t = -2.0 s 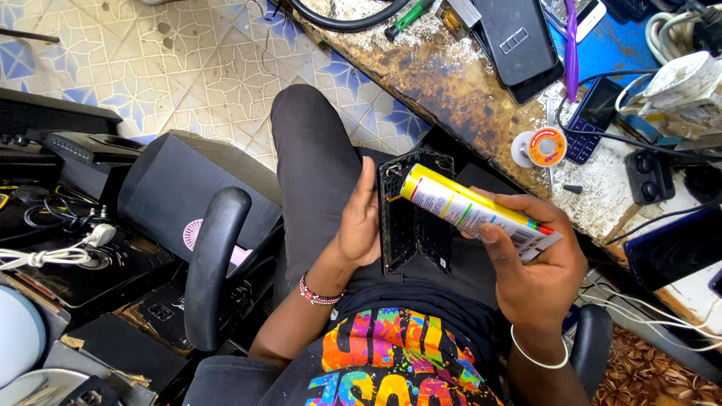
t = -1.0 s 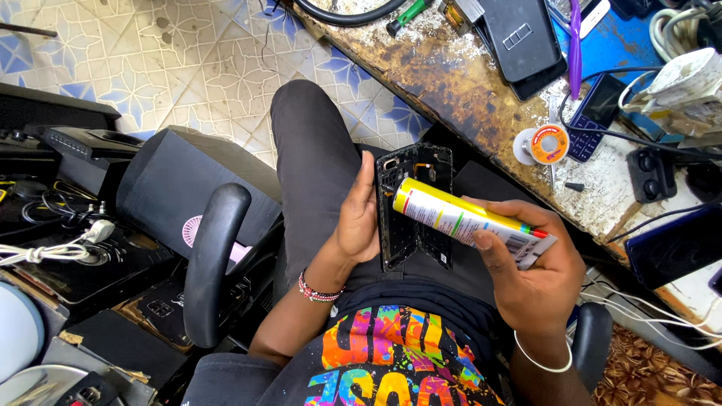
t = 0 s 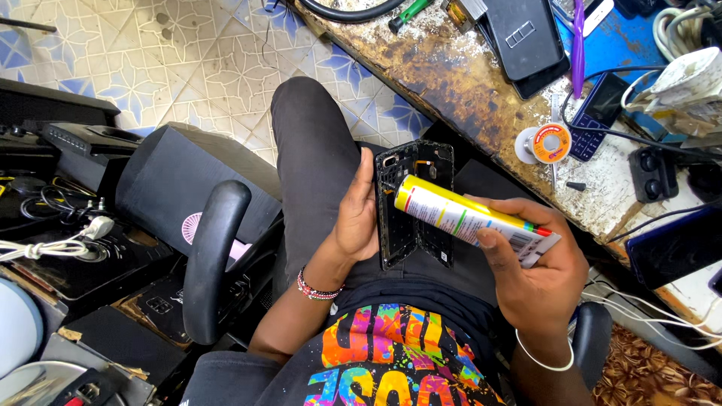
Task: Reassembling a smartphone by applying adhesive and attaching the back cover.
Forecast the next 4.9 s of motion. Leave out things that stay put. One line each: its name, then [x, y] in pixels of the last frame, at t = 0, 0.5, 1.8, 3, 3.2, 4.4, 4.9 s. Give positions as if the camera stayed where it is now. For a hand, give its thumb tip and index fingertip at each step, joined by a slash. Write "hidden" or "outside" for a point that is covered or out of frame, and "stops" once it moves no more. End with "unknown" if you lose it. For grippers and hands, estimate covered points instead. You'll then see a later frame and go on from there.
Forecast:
yellow and white glue tube: [475, 220] [471, 226] [463, 248] [460, 253] [457, 258] [453, 262] [453, 264]
black smartphone body: [395, 208] [394, 207] [385, 202] [377, 193] [374, 191] [363, 186] [359, 183]
black phone back cover: [437, 180] [435, 185] [424, 188] [416, 180] [413, 177] [402, 171] [396, 167]
left hand: [366, 154]/[410, 147] [365, 151]/[411, 140] [354, 147]/[403, 144] [340, 142]/[406, 142] [335, 139]/[396, 135] [319, 134]/[390, 132] [313, 133]/[381, 127]
right hand: [484, 230]/[497, 210] [481, 236]/[494, 216] [471, 253]/[478, 236] [468, 257]/[475, 240] [465, 263]/[472, 246] stops

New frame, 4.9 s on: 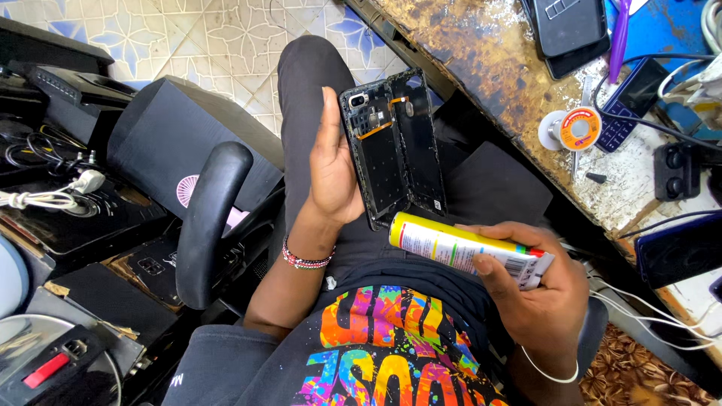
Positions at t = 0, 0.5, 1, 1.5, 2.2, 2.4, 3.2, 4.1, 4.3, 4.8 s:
yellow and white glue tube: [468, 249] [468, 252] [473, 252] [484, 249] [489, 247] [489, 247] [501, 236] [493, 231] stops
black smartphone body: [375, 155] [370, 151] [365, 148] [361, 146] [358, 145] [357, 146] [354, 146] [359, 148] stops
black phone back cover: [417, 141] [413, 136] [408, 130] [410, 121] [412, 118] [411, 118] [411, 114] [417, 110] [418, 110] [423, 113]
left hand: [329, 94]/[405, 94] [321, 92]/[402, 92] [305, 90]/[396, 89] [292, 90]/[394, 80] [287, 89]/[390, 78] [287, 91]/[390, 79] [282, 95]/[382, 76] [289, 106]/[377, 82] [289, 109]/[379, 88] [292, 108]/[379, 91]
right hand: [477, 252]/[488, 236] [476, 253]/[483, 240] [482, 255]/[489, 240] [497, 253]/[503, 239] [500, 252]/[510, 234] [500, 249]/[509, 234] [511, 239]/[524, 228] [494, 238]/[514, 224] stops

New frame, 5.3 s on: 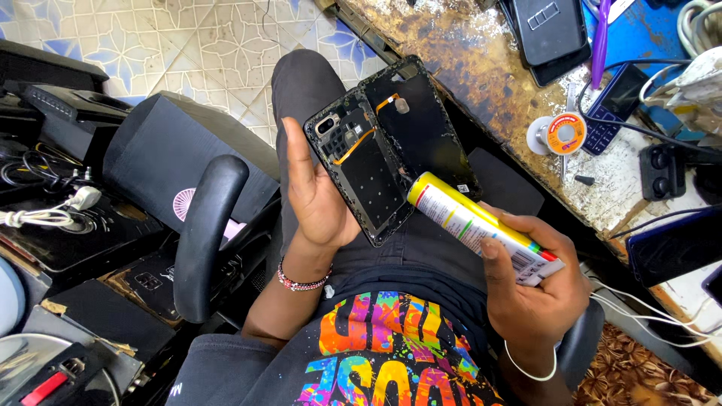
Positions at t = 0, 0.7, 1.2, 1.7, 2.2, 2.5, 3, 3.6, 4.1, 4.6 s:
yellow and white glue tube: [484, 228] [486, 218] [487, 213] [531, 212] [499, 205] [497, 204] [509, 201] [519, 204] [523, 202] [529, 202]
black smartphone body: [359, 167] [368, 173] [373, 177] [378, 179] [403, 201] [404, 202] [407, 202] [411, 202] stops
black phone back cover: [419, 129] [427, 134] [432, 137] [433, 145] [462, 148] [465, 152] [471, 149] [476, 149] [476, 146] [478, 142]
left hand: [289, 127]/[379, 108] [304, 128]/[389, 112] [311, 134]/[397, 117] [316, 133]/[407, 118] [355, 146]/[421, 134] [358, 149]/[424, 138] [360, 152]/[428, 137] [368, 156]/[437, 141] [373, 165]/[440, 157] [373, 170]/[436, 158]
right hand: [485, 239]/[505, 222] [488, 229]/[509, 212] [492, 222]/[513, 205] [556, 237]/[577, 211] [516, 216]/[532, 194] [511, 212]/[530, 192] [521, 208]/[539, 190] [533, 208]/[550, 195] [538, 210]/[554, 196] [544, 210]/[560, 198]

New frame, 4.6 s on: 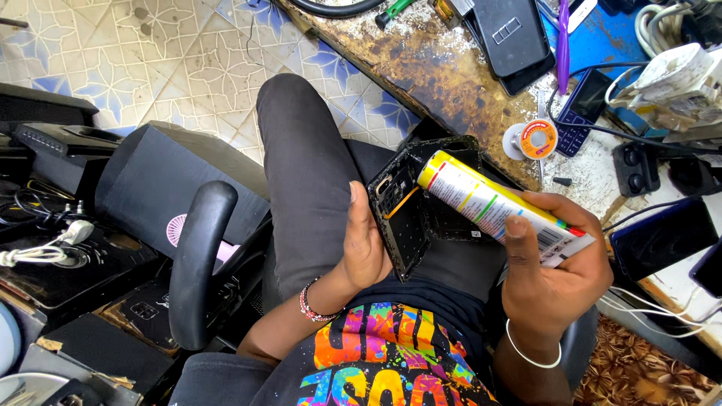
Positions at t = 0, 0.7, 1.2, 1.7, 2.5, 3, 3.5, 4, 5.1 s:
yellow and white glue tube: [503, 209] [501, 210] [500, 214] [501, 223] [491, 226] [486, 223] [491, 230] [495, 240] [491, 255]
black smartphone body: [399, 214] [399, 216] [398, 216] [396, 214] [393, 211] [396, 211] [392, 210] [389, 207] [378, 201]
black phone back cover: [453, 153] [454, 156] [452, 157] [448, 161] [450, 161] [453, 159] [445, 164] [440, 166] [433, 169]
left hand: [356, 187]/[415, 171] [366, 209]/[382, 173] [381, 223]/[354, 187] [381, 222]/[352, 189] [339, 177]/[410, 160] [341, 179]/[413, 158] [336, 177]/[407, 157] [332, 174]/[405, 154] [314, 168]/[393, 149]
right hand: [517, 215]/[532, 203] [512, 220]/[531, 205] [508, 223]/[527, 210] [506, 229]/[526, 216] [499, 241]/[518, 226] [493, 237]/[512, 220] [500, 240]/[517, 227] [501, 248]/[520, 235] [498, 263]/[515, 250]

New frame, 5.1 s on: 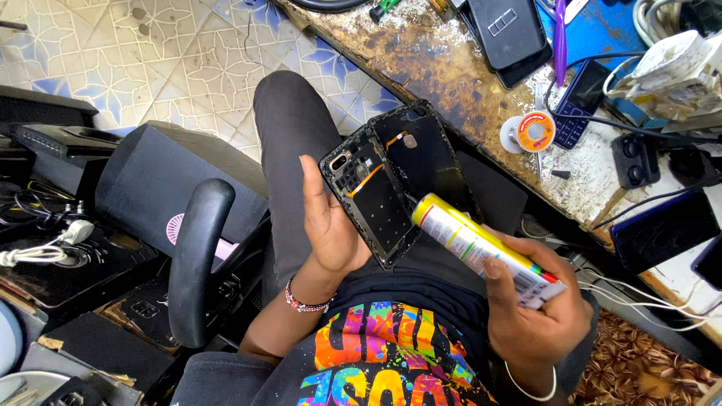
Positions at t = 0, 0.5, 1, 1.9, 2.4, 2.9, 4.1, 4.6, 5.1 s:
yellow and white glue tube: [486, 249] [537, 219] [599, 188] [493, 213] [459, 232] [424, 253] [425, 272] [461, 272] [465, 269]
black smartphone body: [371, 196] [365, 195] [374, 199] [370, 195] [369, 190] [367, 192] [370, 199] [383, 211] [388, 216]
black phone back cover: [426, 162] [420, 164] [429, 176] [426, 181] [400, 182] [371, 190] [371, 199] [383, 211] [388, 216]
left hand: [306, 163]/[386, 143] [303, 155]/[385, 134] [315, 155]/[392, 143] [320, 151]/[396, 137] [309, 145]/[402, 121] [339, 175]/[392, 126] [360, 174]/[395, 133] [369, 181]/[405, 140] [377, 188]/[415, 150]
right hand: [493, 257]/[510, 243] [581, 229]/[559, 213] [621, 227]/[573, 178] [471, 265]/[462, 221] [407, 265]/[431, 252] [377, 263]/[412, 237] [376, 273]/[416, 253] [412, 258]/[428, 237] [412, 265]/[430, 246]

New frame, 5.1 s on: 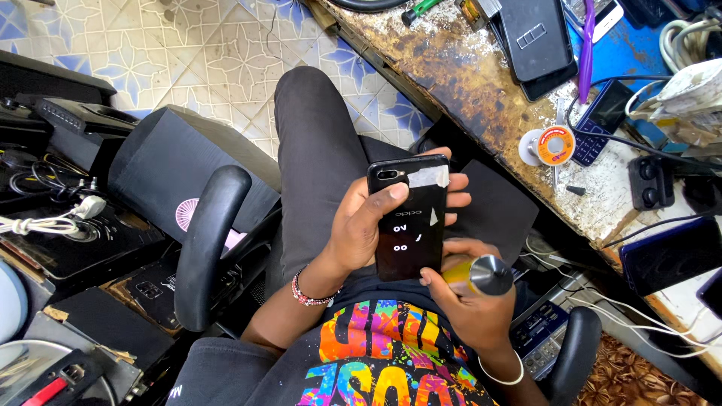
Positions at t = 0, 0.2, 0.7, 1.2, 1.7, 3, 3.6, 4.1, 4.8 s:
yellow and white glue tube: [478, 276] [482, 272] [480, 271] [485, 274] [476, 274] [474, 277] [467, 288] [477, 292] [449, 291]
black smartphone body: [408, 218] [413, 225] [412, 230] [415, 235] [416, 234] [415, 231] [407, 229] [407, 231] [398, 219]
black phone back cover: [408, 218] [413, 226] [412, 232] [415, 237] [416, 237] [415, 235] [410, 236] [407, 234] [398, 223]
left hand: [405, 188]/[442, 155] [413, 193]/[453, 164] [387, 186]/[443, 164] [390, 201]/[442, 171] [395, 203]/[427, 171] [420, 207]/[437, 199] [424, 218]/[433, 211] [419, 223]/[428, 182] [425, 193]/[391, 129]
right hand: [425, 269]/[445, 251] [429, 274]/[437, 252] [430, 271]/[441, 260] [430, 274]/[445, 265] [420, 281]/[439, 266] [428, 265]/[440, 255] [425, 268]/[434, 260] [428, 269]/[434, 263] [417, 263]/[432, 248]

